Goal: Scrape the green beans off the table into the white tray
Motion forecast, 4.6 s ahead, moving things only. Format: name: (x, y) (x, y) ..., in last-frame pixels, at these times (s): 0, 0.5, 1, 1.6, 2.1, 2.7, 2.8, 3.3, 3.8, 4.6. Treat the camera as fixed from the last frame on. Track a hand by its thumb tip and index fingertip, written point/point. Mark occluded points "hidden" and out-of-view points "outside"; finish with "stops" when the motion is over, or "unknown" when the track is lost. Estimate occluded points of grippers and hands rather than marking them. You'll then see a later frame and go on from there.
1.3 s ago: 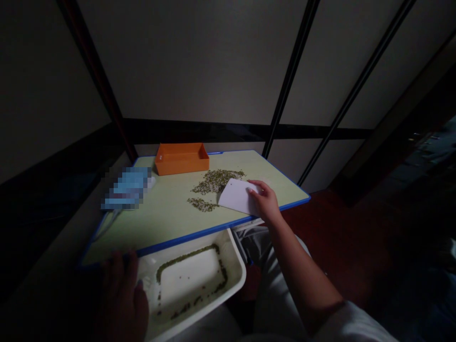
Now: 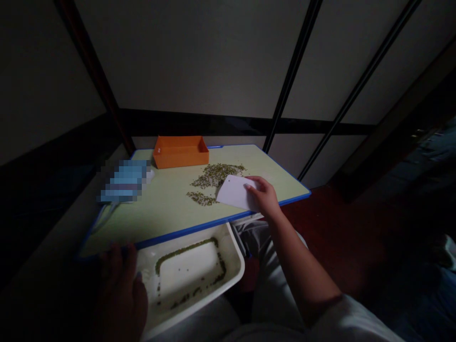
white plastic scraper: (238, 192) (239, 193) (237, 193) (238, 195) (239, 193) (232, 207) (222, 215) (222, 216) (223, 216) (237, 206)
right hand: (246, 185)/(246, 180) (248, 185)/(248, 180) (247, 187)/(247, 181) (246, 187)/(246, 181) (248, 186)/(249, 180) (249, 215)/(241, 211) (240, 225)/(231, 222) (235, 229)/(228, 226) (237, 231)/(230, 229) (249, 214)/(240, 208)

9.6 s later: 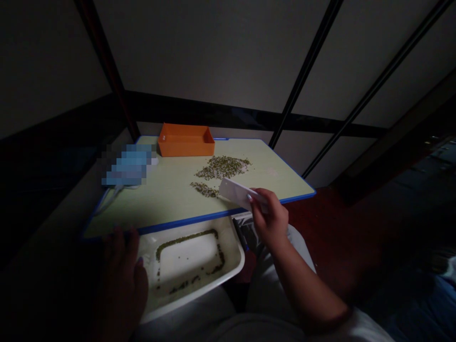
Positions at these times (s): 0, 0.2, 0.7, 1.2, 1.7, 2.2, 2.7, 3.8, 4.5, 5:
white plastic scraper: (241, 195) (237, 196) (221, 201) (225, 207) (209, 220) (215, 213) (217, 207) (234, 192) (230, 193) (228, 195)
right hand: (252, 202)/(250, 194) (248, 202)/(245, 194) (235, 206)/(229, 198) (237, 212)/(234, 204) (228, 227)/(222, 221) (230, 228)/(219, 224) (230, 222)/(221, 218) (246, 197)/(245, 191) (241, 196)/(241, 193) (240, 199)/(239, 197)

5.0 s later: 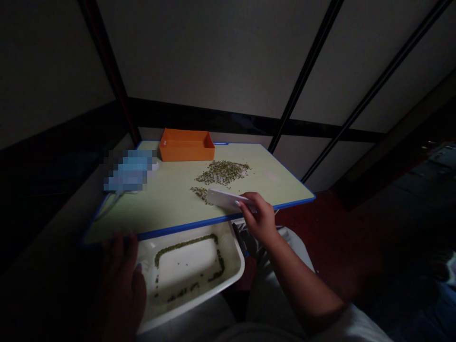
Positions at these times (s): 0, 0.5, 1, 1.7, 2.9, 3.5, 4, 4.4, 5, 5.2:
white plastic scraper: (228, 200) (235, 197) (235, 192) (234, 195) (234, 196) (231, 195) (231, 196) (233, 198) (231, 203) (234, 197)
right hand: (239, 204)/(238, 202) (247, 198)/(249, 192) (247, 185)/(248, 177) (243, 187)/(244, 181) (244, 188)/(244, 182) (241, 187)/(241, 180) (241, 189)/(240, 182) (242, 189)/(241, 183) (239, 194)/(238, 186) (244, 189)/(244, 181)

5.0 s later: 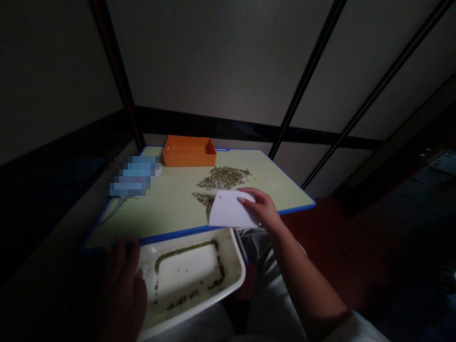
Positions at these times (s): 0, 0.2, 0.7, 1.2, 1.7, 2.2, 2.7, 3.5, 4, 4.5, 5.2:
white plastic scraper: (232, 209) (236, 202) (233, 204) (232, 202) (232, 204) (231, 210) (226, 205) (236, 205) (198, 230) (203, 225) (209, 224)
right hand: (240, 199)/(239, 192) (245, 194)/(245, 187) (242, 196)/(242, 189) (242, 194)/(242, 187) (241, 197)/(241, 189) (240, 201)/(239, 192) (235, 197)/(236, 189) (246, 214)/(248, 215) (207, 253)/(194, 244) (211, 246)/(200, 236) (220, 246)/(207, 235)

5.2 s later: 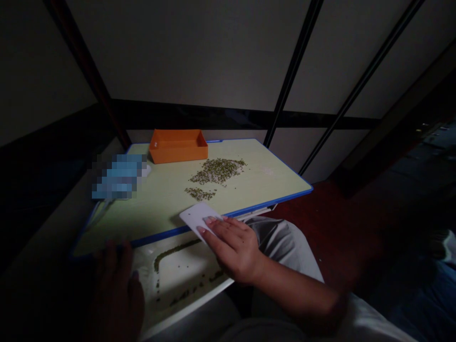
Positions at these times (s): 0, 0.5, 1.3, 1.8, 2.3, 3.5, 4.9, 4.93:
white plastic scraper: (202, 220) (202, 217) (228, 190) (230, 187) (219, 191) (216, 200) (221, 199) (220, 198)
right hand: (214, 242)/(200, 233) (215, 239)/(199, 228) (237, 184)/(239, 183) (238, 182)/(240, 181) (228, 184)/(231, 183) (225, 193)/(228, 192) (231, 194)/(232, 193) (231, 194)/(231, 193)

